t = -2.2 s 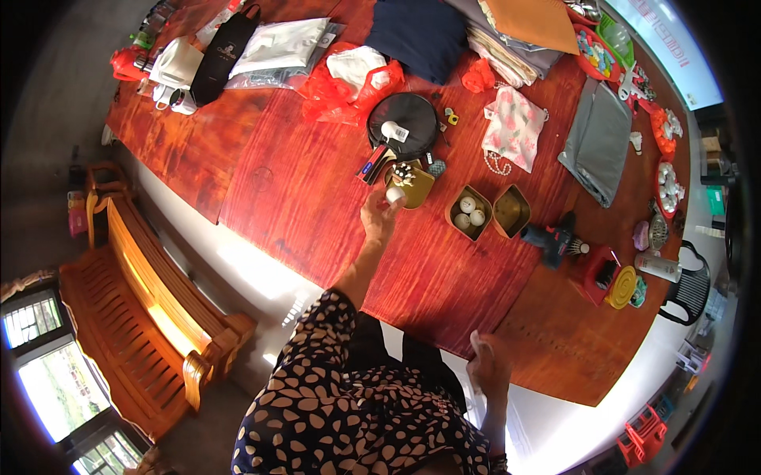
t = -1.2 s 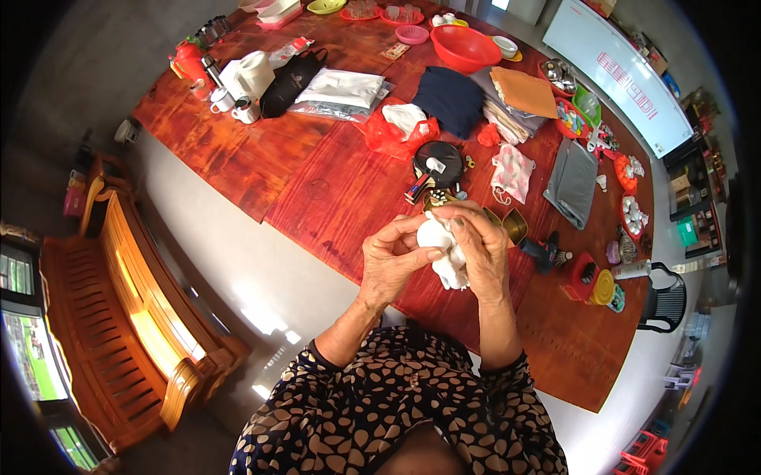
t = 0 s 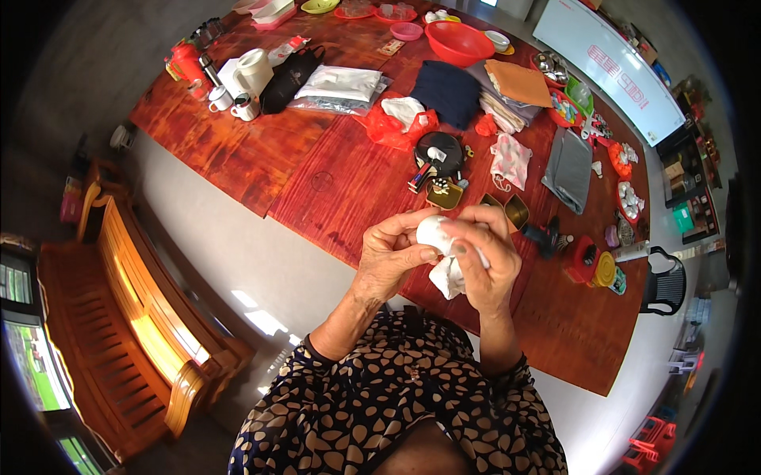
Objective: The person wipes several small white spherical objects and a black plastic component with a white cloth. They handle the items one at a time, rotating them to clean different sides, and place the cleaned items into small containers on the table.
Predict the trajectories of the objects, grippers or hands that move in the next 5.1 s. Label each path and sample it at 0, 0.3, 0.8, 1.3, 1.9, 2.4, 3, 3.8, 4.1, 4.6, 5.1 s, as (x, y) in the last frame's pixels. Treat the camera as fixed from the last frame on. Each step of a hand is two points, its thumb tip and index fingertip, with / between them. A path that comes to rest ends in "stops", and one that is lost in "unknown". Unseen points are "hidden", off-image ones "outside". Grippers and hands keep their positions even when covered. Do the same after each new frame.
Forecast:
white ping-pong ball: (430, 233) (428, 220) (433, 218) (438, 215) (446, 237) (435, 233) (431, 255) (453, 242) (455, 235) (429, 220) (439, 263)
white cloth: (449, 261) (445, 249) (451, 240) (445, 248) (453, 261) (447, 264) (440, 277) (471, 258) (468, 249) (463, 264) (458, 275)
left hand: (430, 251)/(431, 208) (420, 228)/(431, 199) (421, 218)/(433, 197) (424, 218)/(439, 201) (443, 246)/(450, 218) (432, 247)/(437, 214) (436, 276)/(434, 232) (452, 254)/(458, 220) (453, 245)/(460, 215) (416, 228)/(424, 201) (439, 279)/(437, 229)
right hand: (453, 238)/(449, 220) (455, 225)/(456, 202) (455, 229)/(459, 202) (445, 242)/(448, 219) (455, 249)/(452, 229) (451, 254)/(454, 232) (443, 269)/(441, 254) (477, 243)/(478, 225) (474, 242)/(480, 220) (467, 253)/(471, 234) (463, 255)/(461, 235)

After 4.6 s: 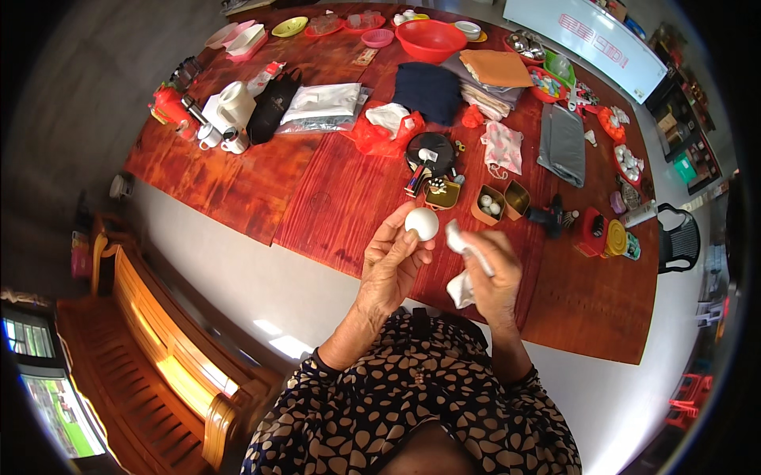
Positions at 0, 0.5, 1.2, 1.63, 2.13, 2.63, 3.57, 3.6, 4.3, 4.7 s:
white ping-pong ball: (421, 224) (437, 265) (442, 279) (423, 265) (427, 259) (428, 258) (420, 251) (420, 251) (433, 258) (439, 270)
white cloth: (463, 261) (458, 274) (458, 288) (446, 311) (436, 292) (445, 280) (441, 296) (442, 296) (459, 282) (453, 288)
left hand: (409, 234)/(414, 206) (440, 281)/(430, 232) (448, 302)/(424, 240) (415, 277)/(422, 239) (408, 257)/(432, 250) (411, 253)/(428, 235) (409, 250)/(425, 232) (409, 250)/(425, 232) (424, 271)/(434, 235) (437, 286)/(436, 236)
right hand: (465, 250)/(465, 231) (460, 254)/(453, 234) (458, 269)/(454, 252) (446, 300)/(442, 288) (434, 285)/(434, 269) (449, 270)/(447, 249) (434, 285)/(429, 273) (437, 284)/(433, 271) (462, 269)/(459, 250) (466, 271)/(453, 254)

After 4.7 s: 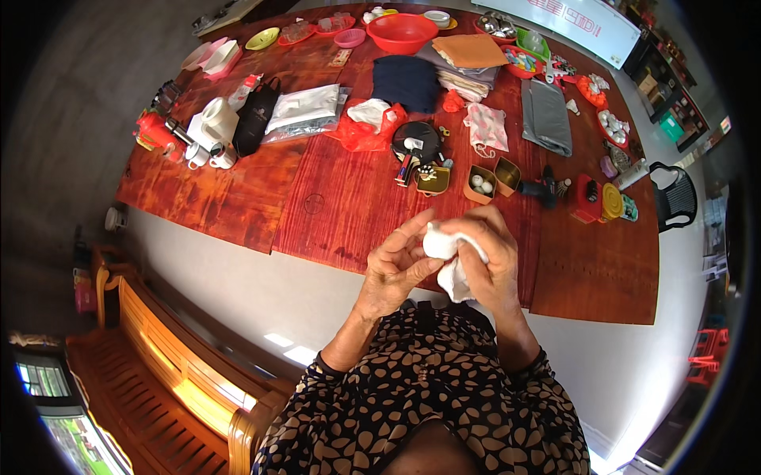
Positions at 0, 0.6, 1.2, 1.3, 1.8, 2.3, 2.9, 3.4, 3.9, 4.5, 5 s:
white ping-pong ball: (438, 245) (434, 235) (430, 227) (426, 228) (430, 229) (424, 221) (426, 218) (425, 220) (421, 222) (426, 230) (486, 222)
white cloth: (454, 259) (457, 262) (442, 258) (437, 259) (442, 249) (448, 245) (437, 249) (441, 248) (442, 259) (452, 261) (491, 257)
left hand: (438, 261)/(430, 211) (420, 240)/(431, 215) (407, 227)/(432, 218) (401, 227)/(430, 221) (417, 231)/(430, 216) (410, 220)/(424, 207) (400, 215)/(429, 215) (401, 217)/(428, 217) (400, 220)/(420, 219) (415, 224)/(423, 226) (482, 231)/(479, 216)
right hand: (464, 241)/(449, 224) (460, 243)/(452, 216) (445, 244)/(444, 208) (438, 250)/(436, 218) (447, 241)/(439, 213) (453, 232)/(447, 201) (432, 241)/(435, 219) (448, 225)/(446, 203) (440, 245)/(435, 224) (450, 251)/(442, 229) (499, 230)/(491, 215)

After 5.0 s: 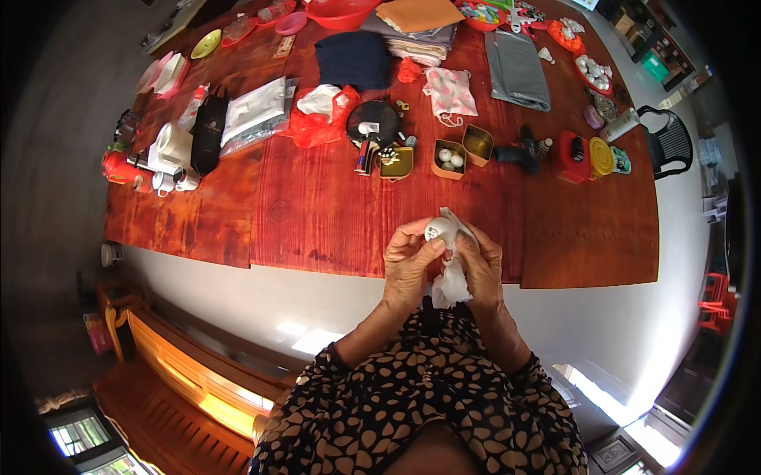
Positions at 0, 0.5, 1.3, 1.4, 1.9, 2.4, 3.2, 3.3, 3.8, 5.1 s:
white ping-pong ball: (440, 233) (449, 198) (449, 152) stops
white cloth: (452, 267) (473, 258) (504, 234) (502, 233) (504, 242) (498, 234) (424, 210) (439, 241) (427, 273) (421, 274)
black plastic figure with white knobs: (388, 156) (388, 156) (388, 156) (388, 156) (389, 155) (393, 165) (404, 216) (401, 221) (379, 257) (384, 269)
left hand: (438, 242)/(433, 223) (448, 196)/(448, 197) (436, 178)/(434, 182) (422, 183)/(421, 186) (393, 168)/(385, 160) (387, 172)/(388, 175) (394, 213)/(407, 204) (393, 218)/(406, 209) (375, 239)/(390, 227) (385, 247)/(394, 240)
right hand: (459, 236)/(449, 218) (475, 236)/(463, 234) (503, 222)/(492, 220) (501, 221)/(490, 220) (504, 230)/(494, 230) (498, 221)/(488, 217) (436, 218)/(418, 204) (440, 232)/(424, 219) (422, 259)/(410, 247) (414, 260)/(406, 251)

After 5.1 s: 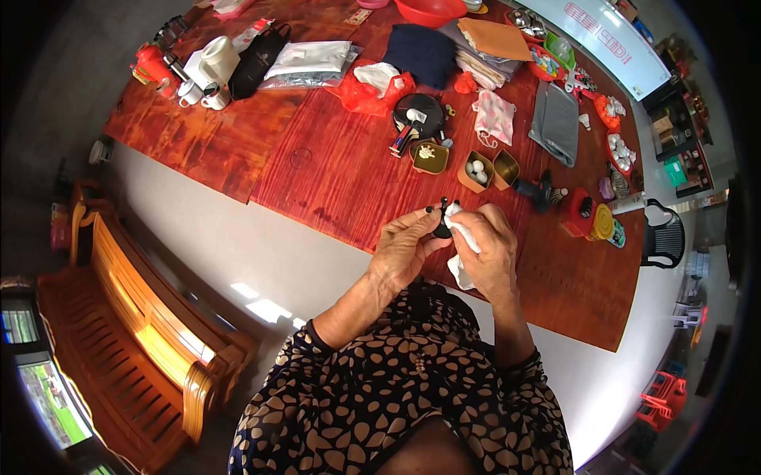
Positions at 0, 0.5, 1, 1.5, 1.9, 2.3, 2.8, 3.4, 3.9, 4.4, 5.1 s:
white cloth: (460, 243) (453, 241) (463, 251) (456, 240) (452, 223) (452, 222) (440, 232) (450, 237) (448, 252) (452, 247) (466, 238)
black plastic figure with white knobs: (441, 221) (442, 208) (435, 214) (439, 205) (436, 197) (435, 194) (442, 196) (438, 212) (435, 217) (445, 218) (446, 220)
left hand: (430, 210)/(441, 207) (425, 206)/(433, 199) (423, 205)/(431, 208) (424, 205)/(436, 206) (423, 198)/(437, 199) (422, 194)/(433, 197) (423, 199)/(435, 202) (423, 208)/(434, 212) (422, 207)/(429, 211) (433, 222)/(446, 216) (429, 218)/(442, 215)
right hand: (455, 231)/(456, 216) (450, 227)/(452, 216) (455, 237)/(453, 226) (457, 225)/(453, 214) (455, 211)/(450, 191) (453, 210)/(449, 193) (445, 216)/(440, 204) (457, 226)/(453, 212) (447, 232)/(449, 217) (456, 225)/(458, 209) (468, 221)/(472, 204)

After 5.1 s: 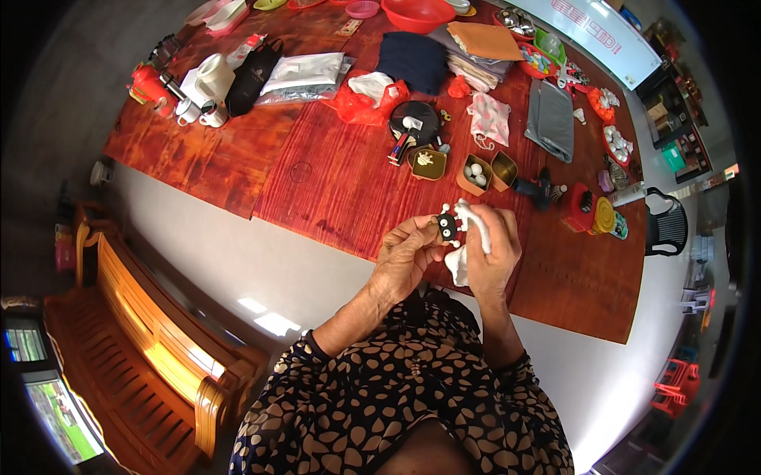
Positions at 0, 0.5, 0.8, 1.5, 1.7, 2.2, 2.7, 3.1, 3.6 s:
white cloth: (466, 242) (468, 244) (470, 245) (456, 246) (460, 243) (446, 261) (444, 254) (455, 252) (451, 250)
right hand: (467, 225)/(470, 208) (467, 230)/(470, 213) (474, 229)/(472, 214) (464, 230)/(457, 216) (465, 225)/(462, 209) (441, 246)/(434, 239) (440, 241)/(437, 237) (454, 239)/(445, 227) (450, 245)/(445, 232)

